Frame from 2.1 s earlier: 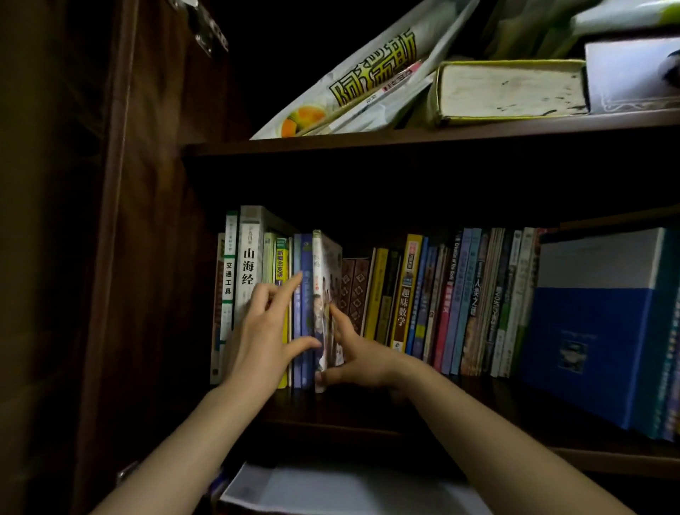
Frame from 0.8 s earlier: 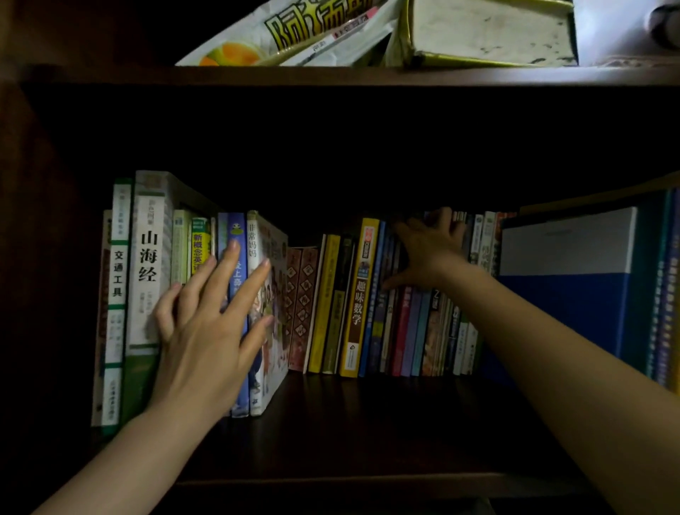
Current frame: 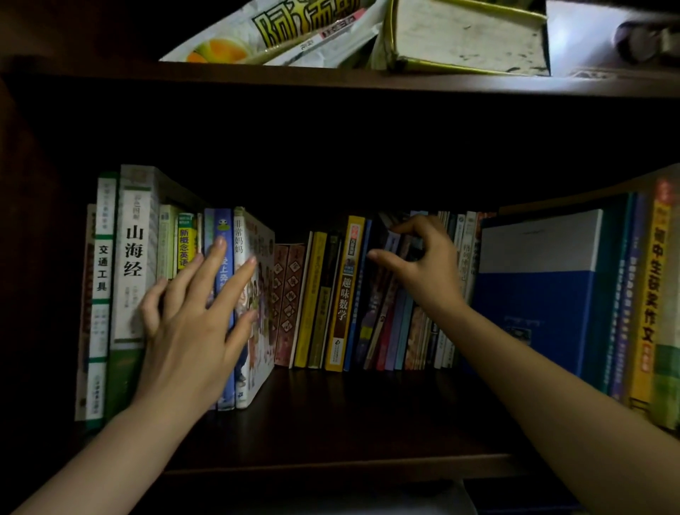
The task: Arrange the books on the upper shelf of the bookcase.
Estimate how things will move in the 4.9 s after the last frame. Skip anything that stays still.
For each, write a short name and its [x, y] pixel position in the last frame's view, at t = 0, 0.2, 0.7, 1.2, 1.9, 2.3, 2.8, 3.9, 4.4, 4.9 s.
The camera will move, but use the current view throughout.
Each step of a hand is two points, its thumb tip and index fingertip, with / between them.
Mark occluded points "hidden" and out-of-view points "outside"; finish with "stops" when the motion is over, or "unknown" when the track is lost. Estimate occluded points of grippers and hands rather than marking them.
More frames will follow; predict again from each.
bunch of purple and pink paperbacks: [380, 299] [382, 300] [407, 304] [300, 318] [281, 310] [268, 314] [252, 312] stops
left hand: [250, 307]/[246, 258] [250, 308]/[244, 259] [247, 306]/[243, 255] [240, 293]/[248, 250] [244, 298]/[249, 250] [247, 302]/[240, 251] [257, 301]/[231, 247] [274, 321]/[257, 255] [265, 316]/[266, 272] [266, 318]/[265, 274]
right hand: [372, 249]/[393, 234] [374, 249]/[393, 234] [417, 217]/[437, 206] [324, 215]/[345, 160] [277, 312]/[299, 247] [279, 363]/[273, 260] [250, 377]/[274, 278] [368, 296]/[378, 257] [329, 264]/[341, 229] [331, 251]/[339, 235]

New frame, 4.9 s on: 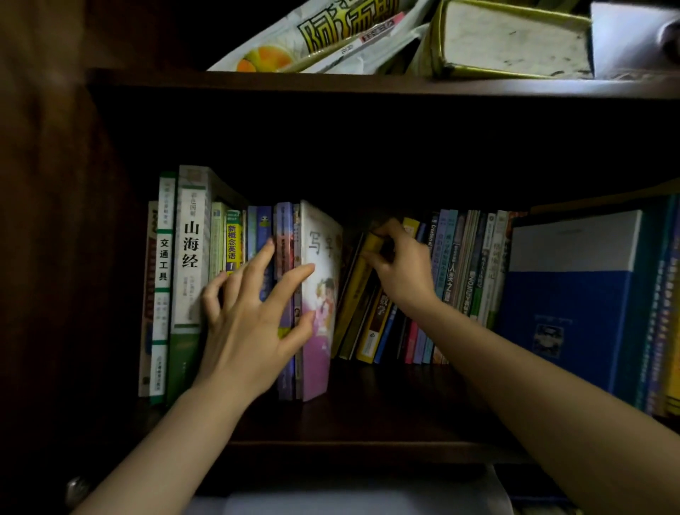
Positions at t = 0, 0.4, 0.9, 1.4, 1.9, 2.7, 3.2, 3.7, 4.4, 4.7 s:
yellow cartoon paperback: [355, 292] [352, 291] [354, 285] [353, 315] [318, 302] [336, 301] [319, 300] stops
blue and white book: [565, 303] [565, 303] [565, 303] [565, 303] [565, 303] [565, 303] [565, 303] [565, 303] [539, 298] [493, 300]
left hand: [309, 309]/[307, 268] [317, 318]/[305, 267] [313, 317]/[305, 265] [306, 298]/[304, 257] [312, 306]/[297, 247] [342, 321]/[345, 278] [330, 320]/[313, 289] [334, 324]/[332, 285] [335, 318]/[331, 281] [336, 318]/[331, 280]
right hand: [365, 247]/[372, 232] [355, 245]/[373, 220] [370, 248]/[383, 222] [337, 305]/[339, 254] [302, 340]/[324, 278] [343, 375]/[345, 305] [605, 318]/[646, 268] [584, 348]/[622, 300] [563, 332]/[602, 273] [510, 331]/[519, 293]

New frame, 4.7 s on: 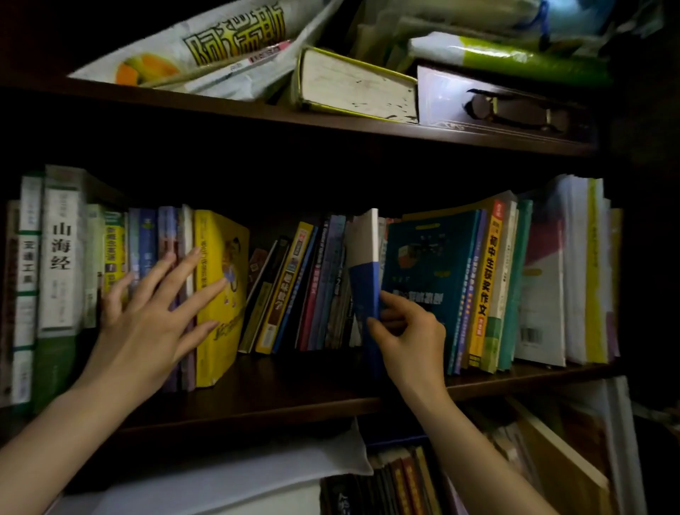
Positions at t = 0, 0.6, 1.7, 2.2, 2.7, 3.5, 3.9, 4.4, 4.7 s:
blue and white book: [365, 292] [242, 297] [229, 296] stops
pair of teal and purple workbooks: [436, 287] [436, 287] [436, 287] [431, 291] [412, 283] [268, 285] [250, 290] [240, 294] [240, 292]
left hand: [221, 312]/[222, 278] [212, 314]/[212, 262] [225, 310]/[219, 271] [221, 313]/[224, 265] [223, 307]/[221, 263] [216, 314]/[214, 266] [215, 310]/[211, 259] [225, 307]/[217, 252] [225, 317]/[221, 259]
right hand: [370, 316]/[379, 285] [222, 322]/[233, 291] [435, 310]/[469, 278] [445, 326]/[474, 297] [405, 314]/[432, 281] [278, 321]/[280, 278] [217, 338]/[239, 277] [218, 360]/[235, 275] [220, 368]/[247, 282]

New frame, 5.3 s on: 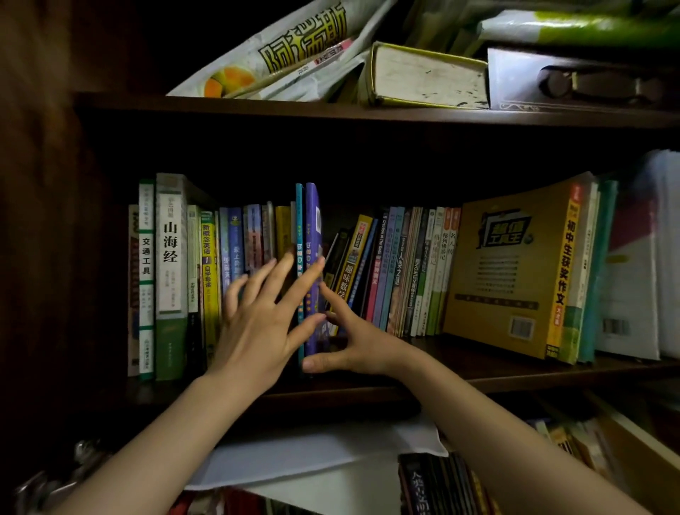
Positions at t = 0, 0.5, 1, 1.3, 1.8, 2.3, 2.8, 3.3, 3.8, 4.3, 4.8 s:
pair of teal and purple workbooks: [310, 278] [309, 281] [311, 277] [309, 280] [309, 281] [315, 282] [318, 282] [322, 282] [331, 281] [328, 280] [293, 285]
thick grey and green Shan Hai Jing book: [171, 276] [171, 276] [171, 276] [171, 276] [173, 274] [168, 271] [168, 266] [105, 272] [41, 290] [99, 217] [197, 227]
left hand: [322, 305]/[318, 257] [270, 300]/[254, 248] [214, 297]/[150, 245] [191, 304]/[145, 249] [188, 300]/[150, 261] [200, 313]/[149, 257] [199, 319]/[146, 259] [129, 336]/[43, 258] [68, 354]/outside [118, 309]/outside [199, 321]/[108, 225]
right hand: [301, 360]/[319, 280] [295, 348]/[324, 262] [291, 328]/[312, 248] [287, 340]/[312, 258] [285, 343]/[316, 253] [296, 343]/[323, 252] [293, 344]/[324, 250] [298, 336]/[331, 251] [304, 340]/[335, 250] [303, 335]/[321, 254] [284, 359]/[290, 279]

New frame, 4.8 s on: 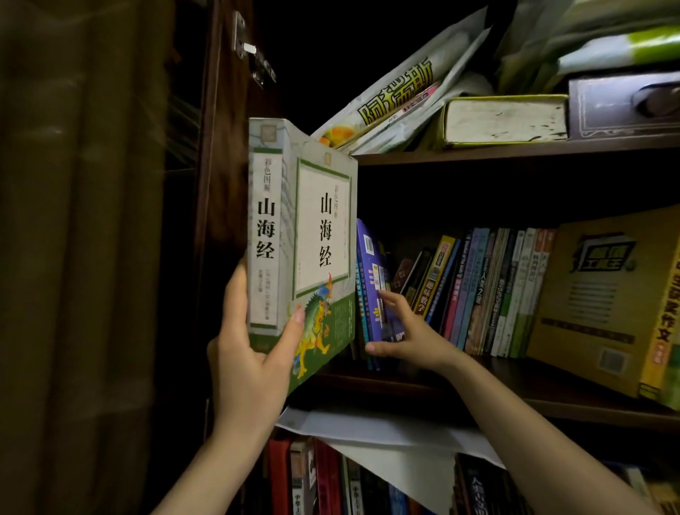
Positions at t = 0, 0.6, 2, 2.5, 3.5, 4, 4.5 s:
thick grey and green Shan Hai Jing book: [305, 255] [343, 254] [611, 294] [617, 294] [629, 299] [620, 302] [616, 303]
bunch of orange, white and teal books: [611, 303] [611, 303] [655, 307] [643, 303] [624, 298] [621, 302] [623, 304]
left hand: [303, 311]/[262, 253] [344, 305]/[302, 246] [672, 342]/[603, 280] outside/[591, 281] outside/[610, 238] outside/[660, 174] outside/[657, 180]
right hand: [360, 350]/[371, 290] [397, 308]/[395, 269] outside [672, 335]/outside outside outside outside

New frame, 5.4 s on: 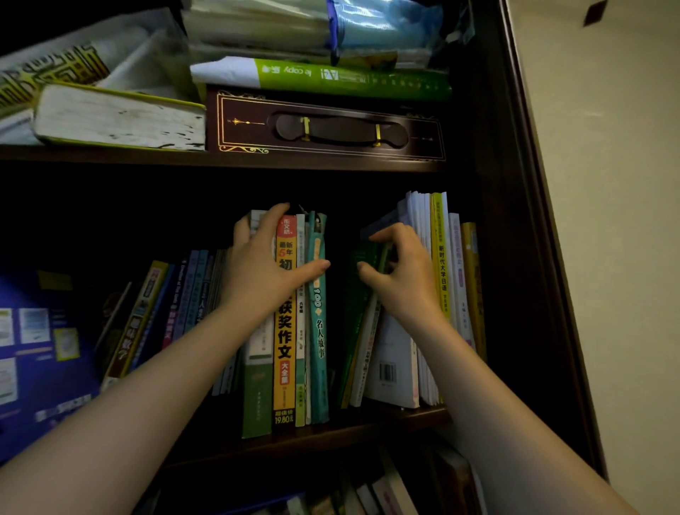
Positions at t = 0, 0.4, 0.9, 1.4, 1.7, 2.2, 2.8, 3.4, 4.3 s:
thick grey and green Shan Hai Jing book: [258, 324] [258, 323] [258, 323] [269, 326] [277, 322] [289, 326] [236, 322] stops
bunch of orange, white and teal books: [297, 321] [296, 319] [298, 318] [310, 319] [320, 319] [333, 323] [349, 315] stops
bunch of thin green books: [363, 319] [358, 319] [371, 311] [383, 312] [390, 311] [447, 341] [322, 304] [10, 348] outside
left hand: [325, 260]/[287, 199] [326, 259]/[288, 200] [326, 259]/[289, 200] [342, 263]/[301, 194] [346, 286]/[310, 215] [352, 283]/[326, 227] [240, 260]/[233, 222] [40, 311]/[34, 261] outside
right hand: [358, 262]/[370, 237] [348, 258]/[365, 230] [387, 264]/[407, 249] [385, 271]/[432, 241] [389, 270]/[417, 241] [464, 264]/[498, 227] [409, 198]/[436, 170] [119, 250]/[139, 219] outside/[7, 290]

